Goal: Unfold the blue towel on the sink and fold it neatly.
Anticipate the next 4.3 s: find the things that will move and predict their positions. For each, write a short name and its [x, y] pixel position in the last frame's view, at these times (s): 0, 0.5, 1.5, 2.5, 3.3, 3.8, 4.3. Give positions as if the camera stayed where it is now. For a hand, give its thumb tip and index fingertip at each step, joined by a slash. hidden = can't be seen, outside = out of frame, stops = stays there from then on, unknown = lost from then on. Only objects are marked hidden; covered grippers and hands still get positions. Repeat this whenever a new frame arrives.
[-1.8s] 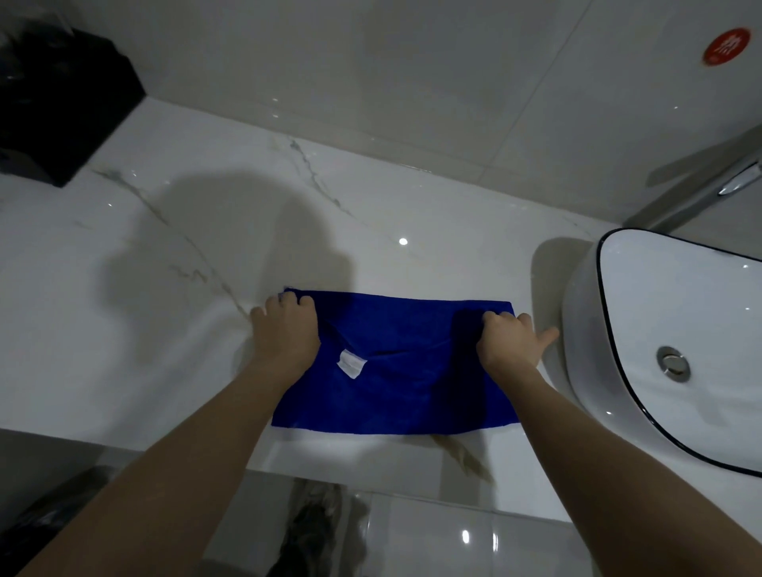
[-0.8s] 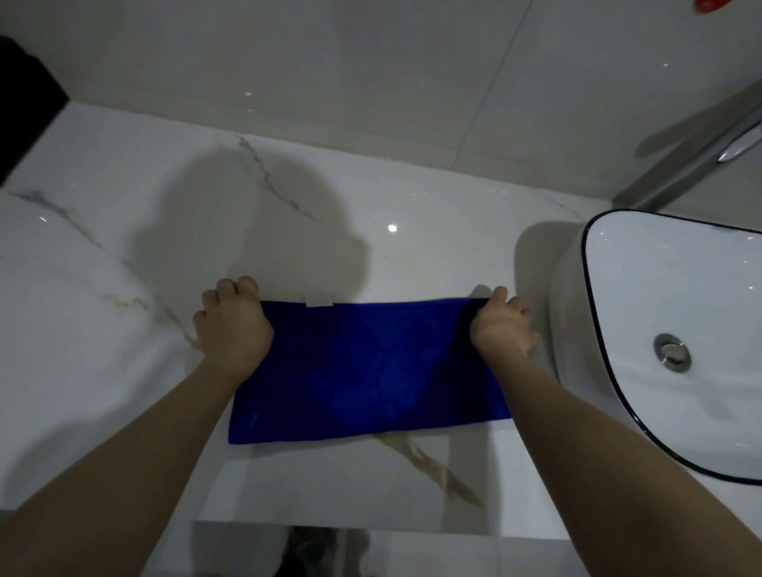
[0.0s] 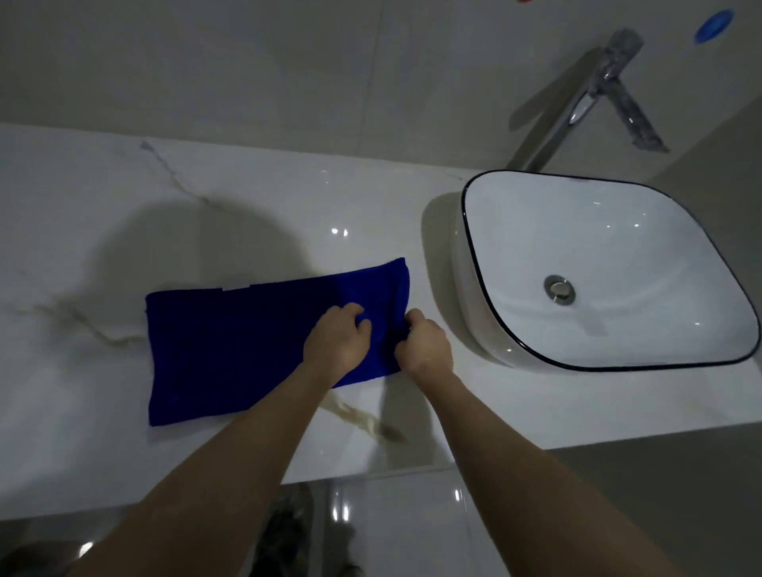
blue towel: [280, 343] [269, 344] [222, 345] [226, 351] [225, 348] [226, 357] [249, 399]
left hand: [365, 316]/[360, 308] [354, 288]/[345, 278] [154, 324]/[145, 292] [170, 340]/[163, 314] [181, 340]/[141, 338] [197, 385]/[188, 322] [225, 434]/[206, 359]
right hand: [408, 344]/[405, 328] [379, 351]/[363, 332] [152, 396]/[159, 383] [261, 318]/[284, 312] [259, 346]/[283, 284] [273, 381]/[259, 309] [293, 432]/[288, 345]

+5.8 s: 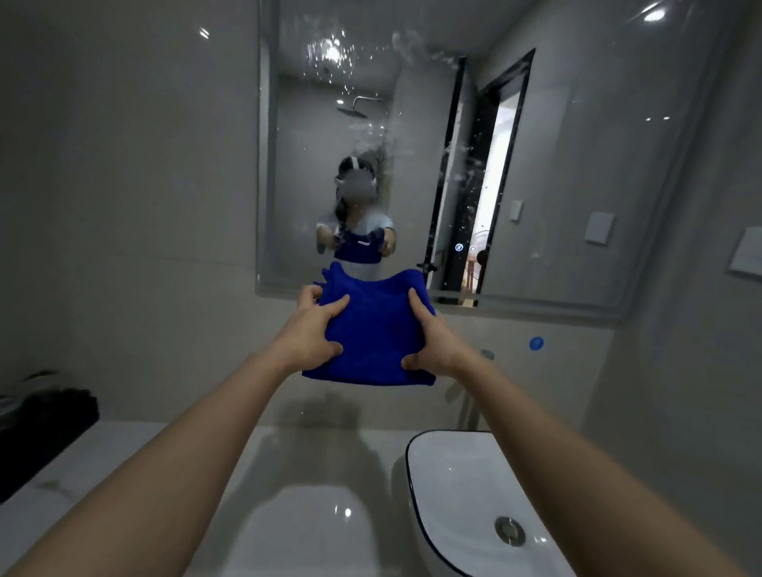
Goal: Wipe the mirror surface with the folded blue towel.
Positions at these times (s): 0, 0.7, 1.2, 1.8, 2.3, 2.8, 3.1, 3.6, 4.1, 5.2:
blue towel: [373, 330] [354, 220] [359, 236] [359, 239] [357, 235] [318, 242] [309, 222] [305, 169] [313, 112] [317, 34]
left hand: [344, 346]/[343, 292] [327, 235]/[331, 196] [357, 235]/[343, 211] [335, 256]/[336, 239] [357, 247]/[352, 213] [323, 266]/[294, 251] [321, 238]/[292, 226] [316, 185]/[288, 173] [325, 129]/[292, 99] [325, 38]/outside
right hand: [397, 361]/[412, 285] [369, 248]/[382, 190] [375, 260]/[383, 214] [377, 251]/[385, 235] [358, 250]/[369, 226] [317, 250]/[310, 230] [310, 230]/[300, 211] [307, 175]/[299, 156] [313, 117]/[302, 87] [320, 22]/outside

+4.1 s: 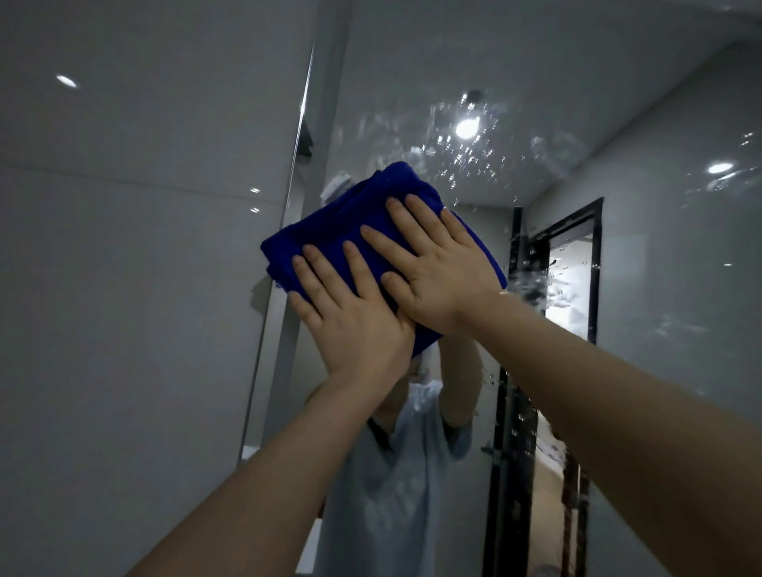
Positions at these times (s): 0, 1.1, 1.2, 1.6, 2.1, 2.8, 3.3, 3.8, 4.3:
blue towel: [382, 259] [396, 137] [399, 122] [418, 71] [507, 80] [657, 138] [684, 188] [586, 205] [523, 247]
left hand: [400, 288]/[341, 237] [412, 140]/[373, 75] [417, 124]/[377, 60] [441, 70]/[405, 8] [528, 88]/[504, 19] [686, 144]/[670, 78] [684, 194]/[686, 131] [578, 219]/[577, 153] [533, 263]/[503, 194]
right hand: [385, 269]/[364, 217] [405, 116]/[396, 70] [411, 101]/[400, 55] [438, 49]/[429, 5] [526, 66]/[525, 23] [685, 131]/[687, 86] [687, 191]/[707, 147] [586, 210]/[608, 161] [530, 247]/[532, 193]

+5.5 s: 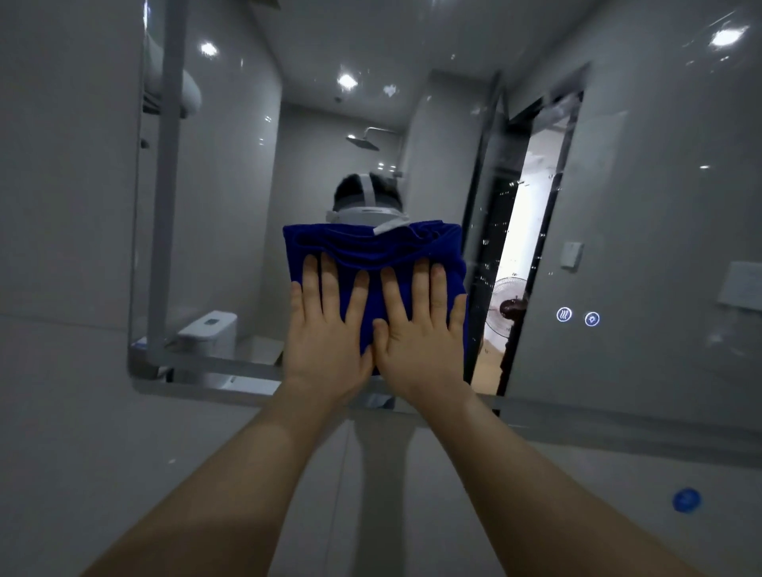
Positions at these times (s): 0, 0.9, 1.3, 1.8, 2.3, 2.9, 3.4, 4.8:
blue towel: [375, 302] [349, 365] [294, 349] [288, 201] [388, 96] outside outside outside
left hand: [380, 320]/[351, 256] [343, 417]/[319, 340] [285, 410]/[260, 326] [297, 246]/[247, 174] [410, 126]/[367, 39] outside outside outside
right hand: [382, 313]/[393, 263] [350, 383]/[360, 335] [294, 365]/[303, 313] [290, 205]/[304, 173] [396, 96]/[399, 30] outside outside outside

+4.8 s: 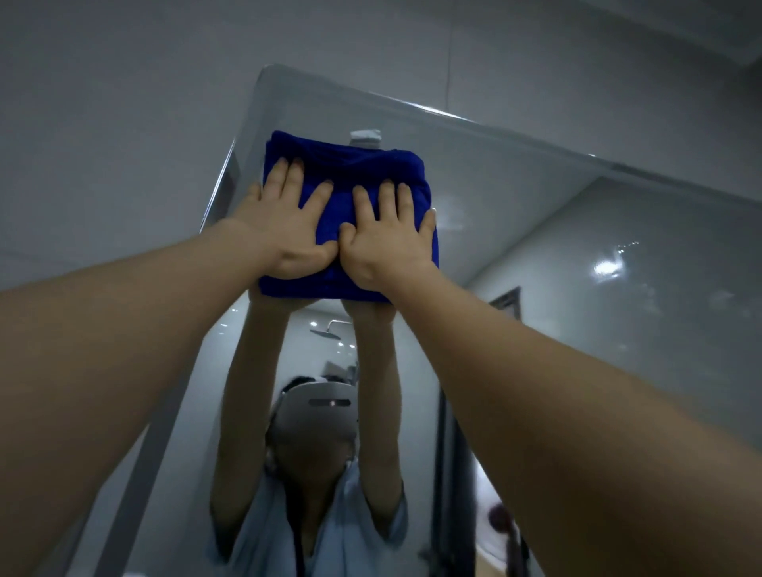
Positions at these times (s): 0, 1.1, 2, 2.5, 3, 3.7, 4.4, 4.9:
blue towel: [349, 221] [263, 569] outside outside outside outside [502, 477] [475, 391]
left hand: [339, 233]/[328, 171] outside/[243, 482] outside outside outside outside [508, 490]/[479, 403] [479, 396]/[456, 326]
right hand: [349, 219]/[362, 181] outside/[296, 484] outside outside outside outside [509, 489]/[516, 412] [482, 393]/[494, 336]

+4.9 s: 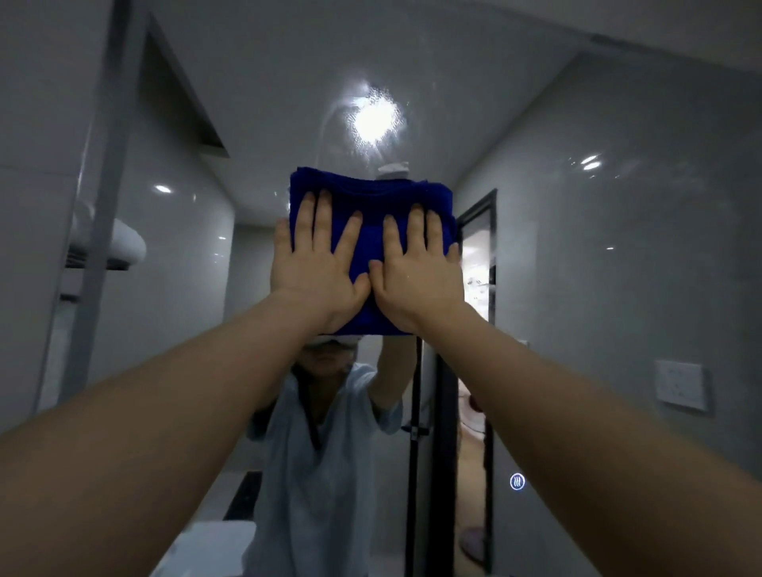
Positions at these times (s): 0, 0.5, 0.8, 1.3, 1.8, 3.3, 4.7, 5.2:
blue towel: [371, 256] [369, 224] [373, 171] [380, 123] [386, 91] [487, 248] [494, 450] [489, 348]
left hand: [372, 258]/[352, 198] [370, 226]/[355, 164] [377, 173]/[359, 111] [387, 120]/[366, 60] [396, 85]/[372, 27] [491, 254]/[480, 197] [489, 471]/[486, 394] [493, 361]/[458, 314]
right hand: [375, 257]/[392, 208] [373, 224]/[391, 180] [379, 167]/[393, 125] [387, 109]/[398, 72] [399, 74]/[405, 36] [492, 254]/[512, 211] [503, 463]/[509, 401] [503, 355]/[498, 331]

